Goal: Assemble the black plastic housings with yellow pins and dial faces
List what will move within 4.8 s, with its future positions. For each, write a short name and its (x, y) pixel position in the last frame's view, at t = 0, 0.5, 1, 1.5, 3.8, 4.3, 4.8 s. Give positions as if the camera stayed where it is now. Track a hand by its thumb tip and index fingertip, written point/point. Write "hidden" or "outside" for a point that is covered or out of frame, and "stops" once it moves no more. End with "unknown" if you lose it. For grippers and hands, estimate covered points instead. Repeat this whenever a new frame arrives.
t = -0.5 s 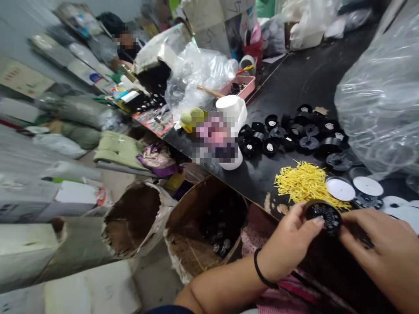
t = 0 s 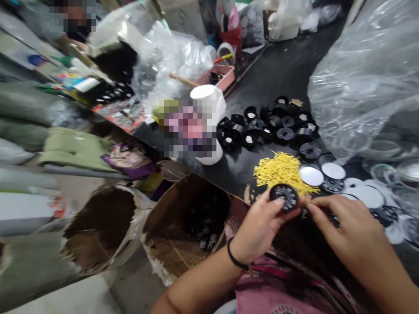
black plastic housing: (283, 198) (299, 200) (295, 208) (287, 194) (306, 219) (309, 215) (312, 223)
small yellow pin: (303, 204) (301, 207) (300, 208) (300, 209) (304, 215) (308, 212) hidden
left hand: (284, 197)/(289, 191) (302, 205)/(301, 193) (293, 207)/(294, 195) (289, 200)/(287, 184) (321, 221)/(320, 205) (304, 205)/(318, 202) (326, 231)/(325, 204)

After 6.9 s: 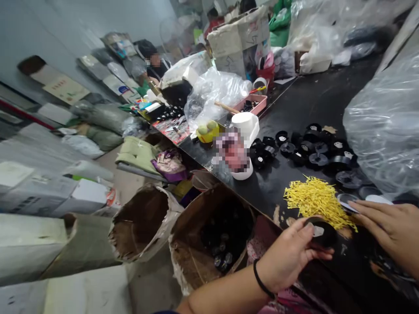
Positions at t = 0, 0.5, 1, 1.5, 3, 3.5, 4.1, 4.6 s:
black plastic housing: (320, 233) (331, 239) (347, 232) (347, 241) (334, 232) (338, 226) (348, 231) (334, 236)
black dial face with white back: hidden (382, 224) (343, 234) (345, 242) (336, 232) (328, 225) (341, 231) hidden
left hand: (316, 225)/(325, 226) (310, 219)/(332, 225) (335, 233)/(344, 226) (351, 251)/(351, 233) (333, 230)/(333, 219) (326, 223)/(332, 218) (342, 239)/(342, 226) (342, 250)/(343, 230)

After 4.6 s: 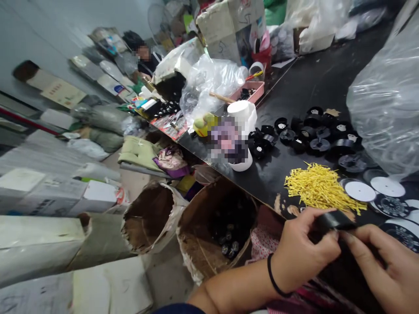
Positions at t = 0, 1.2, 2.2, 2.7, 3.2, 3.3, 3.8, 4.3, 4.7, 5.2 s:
black plastic housing: (335, 222) (344, 222) (356, 239) (321, 230) hidden hidden hidden hidden hidden hidden
white toilet paper roll: (242, 114) (242, 114) (242, 114) (242, 114) (242, 114) (242, 114) (237, 112) (245, 106) stops
left hand: (343, 235)/(345, 214) (344, 231)/(346, 210) (372, 237)/(373, 221) (326, 234)/(329, 221) (278, 160)/(273, 144) (281, 158)/(276, 141) (268, 170)/(264, 155) (267, 172)/(265, 157) (278, 173)/(269, 155) (273, 162)/(271, 151)
right hand: (349, 238)/(351, 251) (356, 233)/(352, 234) unknown

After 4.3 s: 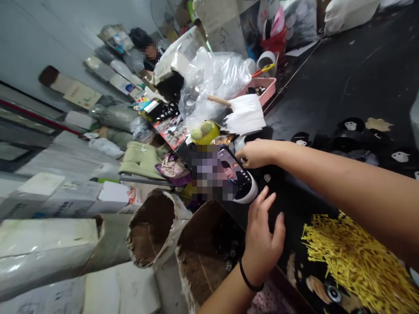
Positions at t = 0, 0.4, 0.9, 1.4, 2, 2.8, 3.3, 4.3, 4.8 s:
black plastic housing: hidden hidden hidden (305, 196) outside outside outside outside outside
left hand: (279, 217)/(276, 195) (295, 223)/(283, 193) (288, 207)/(285, 186) (316, 192)/(313, 187) (361, 313)/outside (357, 300)/(394, 313) outside outside/(374, 310) outside
right hand: (242, 169)/(241, 165) (275, 170)/(271, 172) (386, 293)/(354, 271) outside unknown

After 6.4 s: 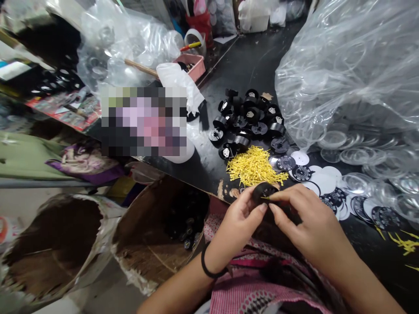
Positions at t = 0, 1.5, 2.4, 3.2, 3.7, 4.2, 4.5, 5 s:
black plastic housing: (264, 194) (278, 213) hidden hidden hidden hidden hidden hidden
black plastic housing: (227, 152) (227, 152) (214, 152) (267, 191) (271, 199) (266, 202) (270, 193) (260, 186)
black dial face with white back: (285, 163) (285, 163) (287, 164) (268, 190) (270, 198) (266, 203) (268, 192) (258, 186)
small yellow pin: hidden hidden hidden hidden hidden (284, 185) (278, 188) (265, 192)
left hand: (271, 202)/(272, 186) (294, 216)/(293, 194) (214, 155)/(212, 151) (263, 191)/(270, 183) (277, 207)/(278, 192) (263, 204)/(263, 194) (265, 192)/(267, 183) (262, 188)/(261, 176)
right hand: (276, 204)/(276, 208) (283, 192)/(283, 203) (288, 165)/(292, 157) (277, 185)/(279, 183) (280, 197)/(282, 193) (288, 183)/(291, 187) (283, 191)/(288, 193) (275, 197)/(275, 199)

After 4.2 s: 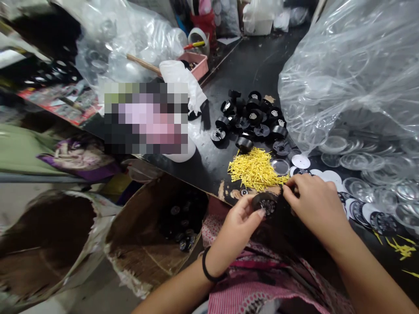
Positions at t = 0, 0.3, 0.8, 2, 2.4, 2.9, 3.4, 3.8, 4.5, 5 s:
black plastic housing: (264, 204) (269, 195) (259, 188) (270, 195) (277, 196) (285, 203) (289, 213) (198, 211) hidden hidden
black plastic housing: (244, 145) (244, 145) (244, 145) (244, 145) (244, 145) (244, 145) (244, 145) (244, 145) (242, 159) (263, 194)
black dial face with white back: (265, 205) (271, 194) (260, 187) hidden hidden (286, 203) hidden hidden hidden hidden
small yellow pin: (282, 188) (276, 190) (264, 194) hidden hidden (285, 203) hidden hidden hidden hidden
clear round plastic cover: hidden hidden hidden hidden hidden (348, 186) (288, 210) (198, 210) hidden hidden
left hand: (261, 206)/(262, 195) (265, 194)/(266, 185) (261, 190)/(260, 178) (272, 205)/(272, 184) (273, 198)/(274, 185) (276, 198)/(287, 193) (297, 217)/(297, 197) (208, 214)/(208, 201) (241, 165)/(238, 146) (252, 184)/(266, 178)
right hand: (286, 185)/(288, 189) (280, 193)/(285, 195) (274, 199)/(273, 201) (273, 210)/(273, 201) (292, 196)/(291, 199) (345, 187)/(337, 179) (299, 191)/(294, 205) (267, 196)/(265, 204) (297, 177)/(308, 168) (305, 174)/(307, 173)

